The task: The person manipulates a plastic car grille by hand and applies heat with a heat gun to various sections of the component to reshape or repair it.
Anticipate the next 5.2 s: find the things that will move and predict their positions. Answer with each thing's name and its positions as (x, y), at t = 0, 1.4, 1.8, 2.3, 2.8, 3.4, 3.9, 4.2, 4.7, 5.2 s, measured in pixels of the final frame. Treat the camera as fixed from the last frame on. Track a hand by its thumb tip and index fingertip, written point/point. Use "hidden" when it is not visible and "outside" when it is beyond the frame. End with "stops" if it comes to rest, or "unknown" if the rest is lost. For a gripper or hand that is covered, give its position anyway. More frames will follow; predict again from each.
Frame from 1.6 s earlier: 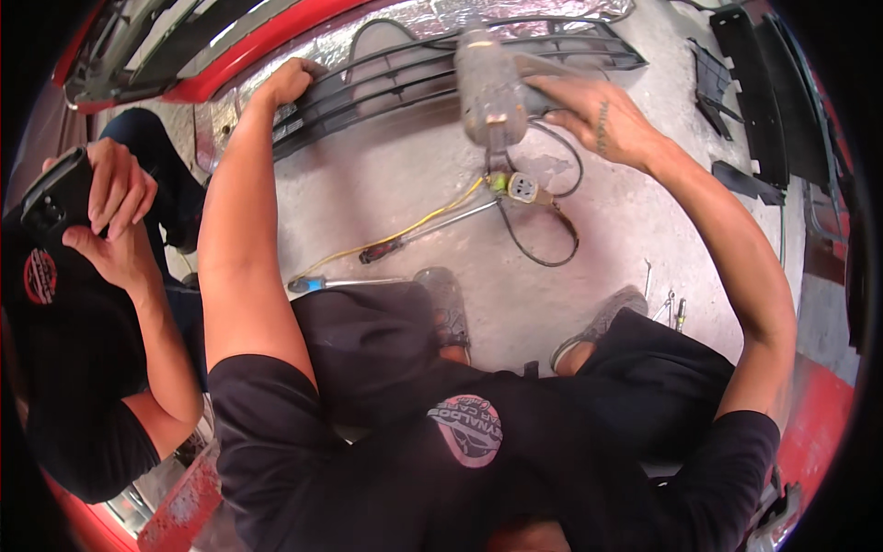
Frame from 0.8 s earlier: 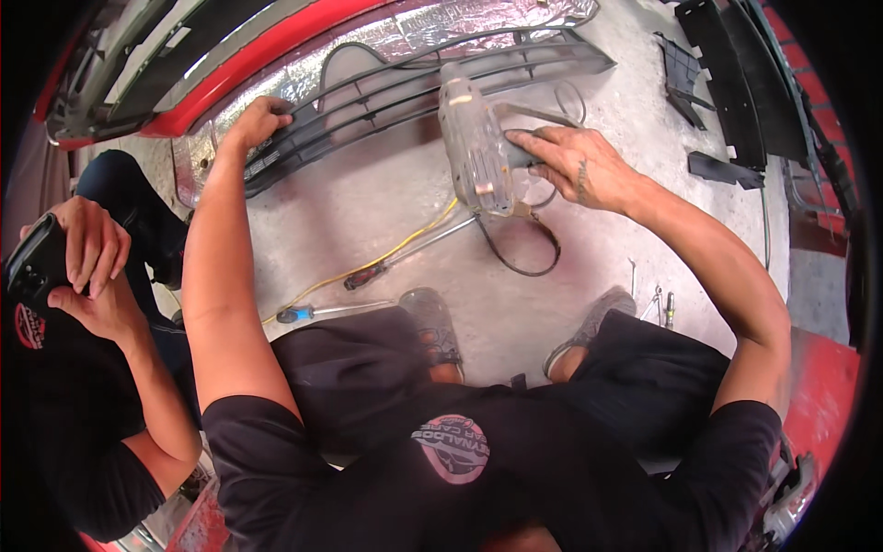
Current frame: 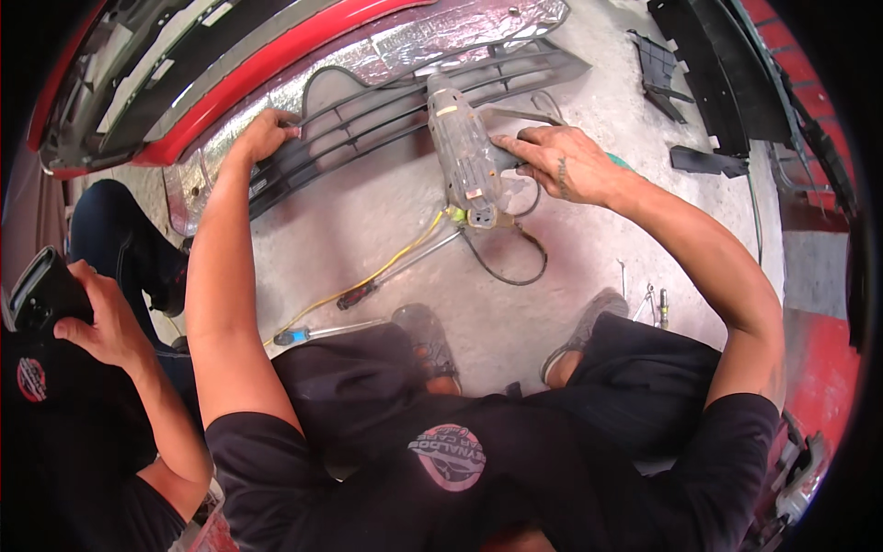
black plastic car grille: (386, 113) (372, 110) (352, 124) (373, 106) (367, 111) (375, 113) (390, 99) stops
dusty corded heat gun: (468, 149) (443, 129) (394, 146) (340, 171) (335, 172) (451, 123) (615, 116) (473, 139) (490, 105) (502, 98)
left hand: (296, 132)/(299, 120) (267, 132)/(286, 120) (243, 154)/(261, 137) (248, 152)/(260, 140) (256, 146)/(265, 137) (268, 143)/(270, 134) (274, 137)/(283, 124) (272, 132)/(282, 117) (277, 134)/(285, 121) (274, 136)/(278, 123)
right hand: (527, 169)/(502, 138) (498, 147)/(478, 115) (454, 164)/(425, 133) (399, 181)/(374, 152) (388, 186)/(369, 154) (504, 155)/(491, 116) (656, 164)/(649, 121) (534, 152)/(514, 117) (537, 130)/(523, 99) (547, 125)/(533, 92)

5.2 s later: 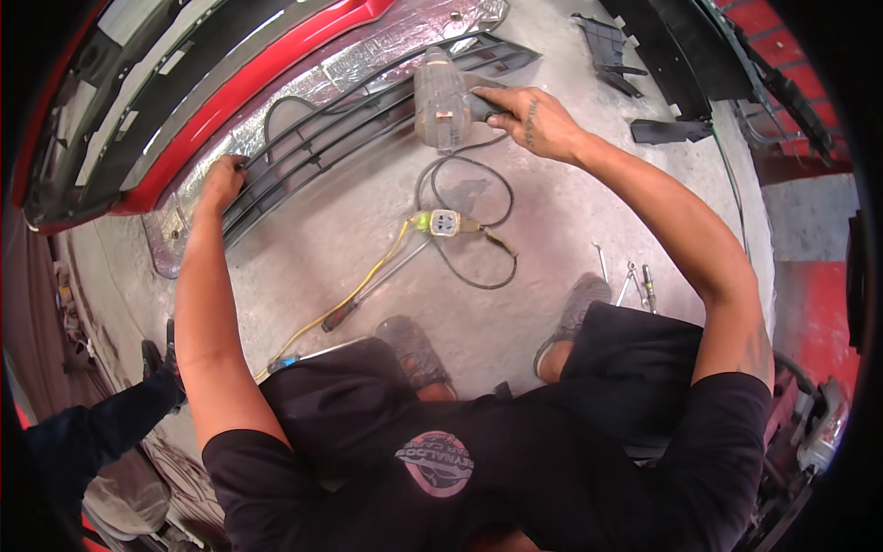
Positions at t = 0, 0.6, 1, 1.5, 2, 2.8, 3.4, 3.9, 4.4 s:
black plastic car grille: (352, 121) (350, 129) (354, 128) (356, 127) (365, 130) (365, 144) (365, 145) (360, 140) (354, 137)
dusty corded heat gun: (446, 103) (440, 126) (458, 123) (460, 138) (460, 142) (469, 134) (483, 120) (498, 83) (496, 70)
left hand: (241, 173)/(244, 160) (243, 176)/(242, 164) (246, 176)/(245, 163) (274, 164)/(270, 148) (287, 167)/(292, 150) (295, 181)/(290, 168) (295, 178)/(290, 164) (294, 162)/(286, 149) (291, 151)/(280, 142)
right hand: (493, 122)/(475, 92) (491, 144)/(471, 116) (505, 145)/(487, 115) (512, 159)/(493, 126) (514, 164)/(493, 131) (514, 154)/(498, 124) (523, 144)/(511, 123) (526, 106)/(517, 91) (525, 87)/(510, 82)

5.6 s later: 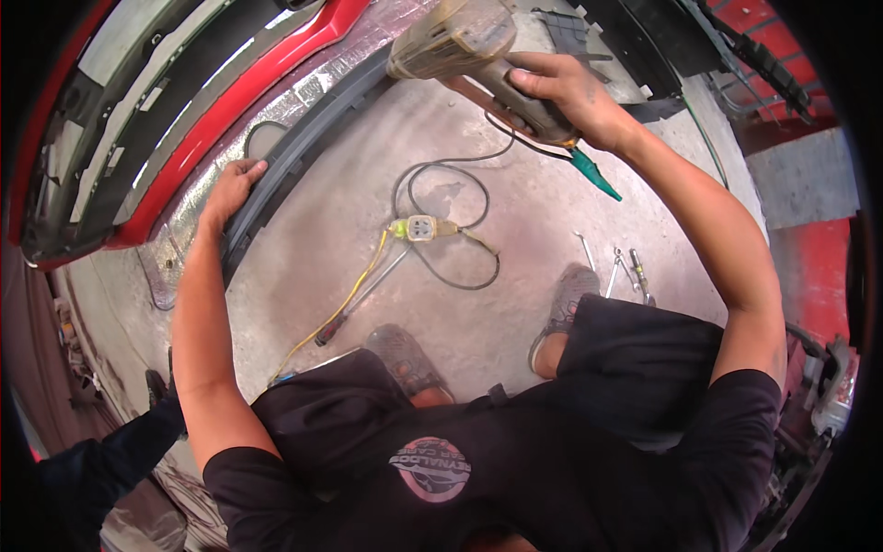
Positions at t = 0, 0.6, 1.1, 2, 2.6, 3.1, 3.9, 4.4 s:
black plastic car grille: (312, 131) (334, 166) (337, 171) (340, 171) (338, 171) (342, 166) (346, 167) (350, 162)
dusty corded heat gun: (476, 55) (472, 75) (471, 76) (492, 56) (490, 64) (502, 51) (500, 52) (534, 37)
left hand: (265, 161)/(265, 172) (315, 211)/(329, 226) (329, 217)/(345, 230) (338, 211)/(347, 230) (334, 206)/(348, 223) (339, 205)/(351, 225) (339, 204)/(354, 221) (340, 206)/(355, 220)
right hand: (512, 73)/(496, 68) (502, 89)/(485, 93) (501, 89)/(483, 95) (512, 70)/(498, 77) (521, 78)/(507, 83) (535, 64)/(520, 76) (528, 71)/(515, 76) (556, 55)/(540, 57)

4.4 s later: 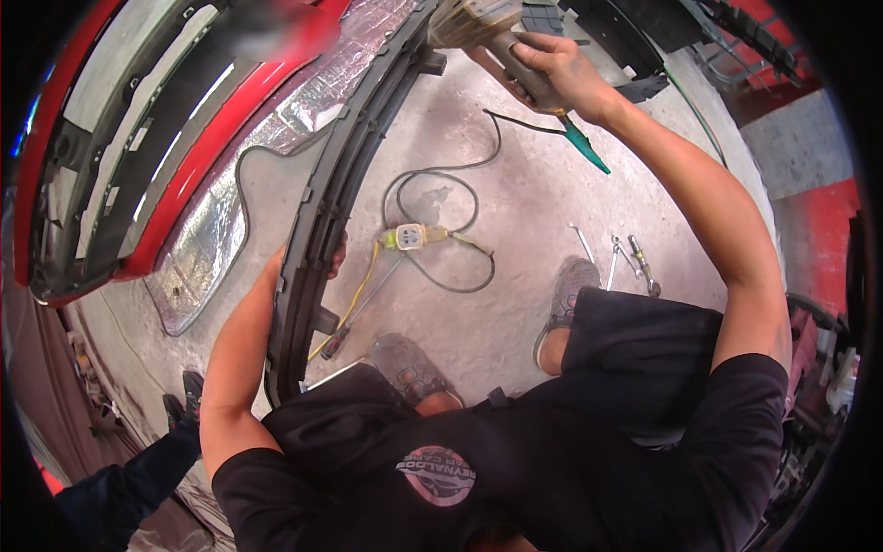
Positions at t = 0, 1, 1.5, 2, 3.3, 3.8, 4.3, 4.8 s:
dusty corded heat gun: (491, 33) (473, 50) (457, 69) (472, 47) (476, 52) (479, 48) (474, 51) (505, 26)
right hand: (515, 48)/(502, 52) (508, 59)/(495, 61) (496, 82)/(482, 82) (504, 66)/(489, 67) (503, 67)/(492, 69) (506, 64)/(495, 63) (504, 68)/(491, 66) (525, 44)/(514, 42)

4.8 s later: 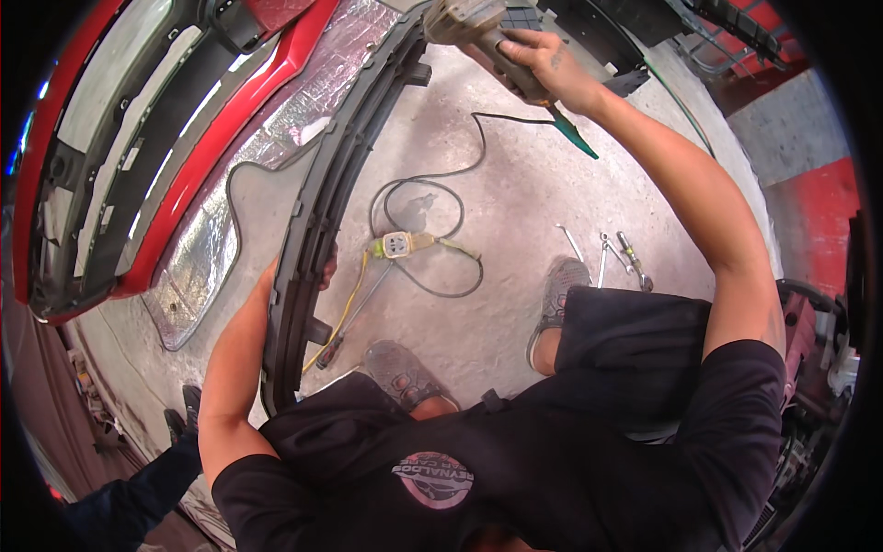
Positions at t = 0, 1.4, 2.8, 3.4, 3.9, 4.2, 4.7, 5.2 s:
black plastic car grille: (322, 190) (320, 190) (330, 175) (329, 180) (331, 178) (331, 177) (328, 182) (342, 162)
dusty corded heat gun: (480, 30) (441, 71) (432, 71) (420, 85) (391, 80) (385, 71) stops
left hand: (317, 236)/(332, 248) (312, 229)/(329, 242) (293, 197)/(278, 202) (296, 207)/(285, 206) (305, 202)/(293, 193) (304, 201)/(294, 188) (310, 195)/(306, 174) (331, 161)/(333, 132)
right hand: (500, 48)/(491, 46) (480, 70)/(465, 75) (454, 77)/(447, 79) (446, 91)/(441, 91) (417, 77)/(416, 84) (400, 65)/(402, 81) (407, 54)/(411, 77) (410, 52)/(413, 75)

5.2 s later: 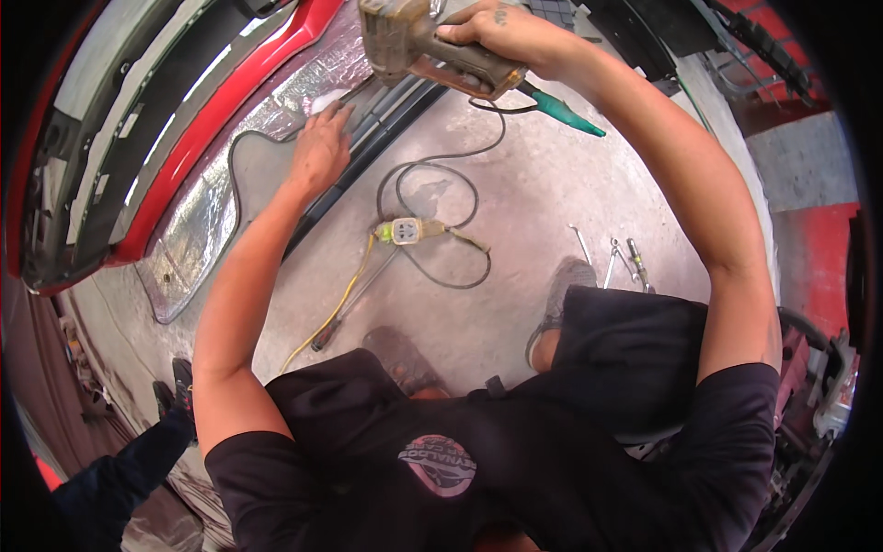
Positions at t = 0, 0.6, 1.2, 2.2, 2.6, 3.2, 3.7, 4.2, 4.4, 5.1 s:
black plastic car grille: (356, 138) (366, 127) (366, 128) (361, 155) (350, 149) (356, 152) (362, 155) (359, 140) (355, 149) (350, 140)
dusty corded heat gun: (417, 44) (455, 49) (468, 58) (476, 76) (472, 72) (491, 74) (509, 68) (487, 60) (490, 68) (459, 43)
left hand: (344, 136)/(348, 106) (368, 115)/(383, 91) (372, 128)/(384, 95) (410, 152)/(400, 105) (394, 156)/(396, 120) (417, 148)/(415, 108) (422, 158)/(418, 118) (409, 143)/(402, 100) (415, 140)/(403, 96) (379, 117)/(382, 107)
right hand: (447, 30)/(446, 56) (486, 41)/(484, 63) (494, 60)/(486, 71) (514, 75)/(506, 76) (496, 82)/(490, 82) (520, 81)/(512, 84) (536, 71)/(524, 81) (512, 68)/(501, 77) (523, 72)/(511, 83) (493, 35)/(487, 55)

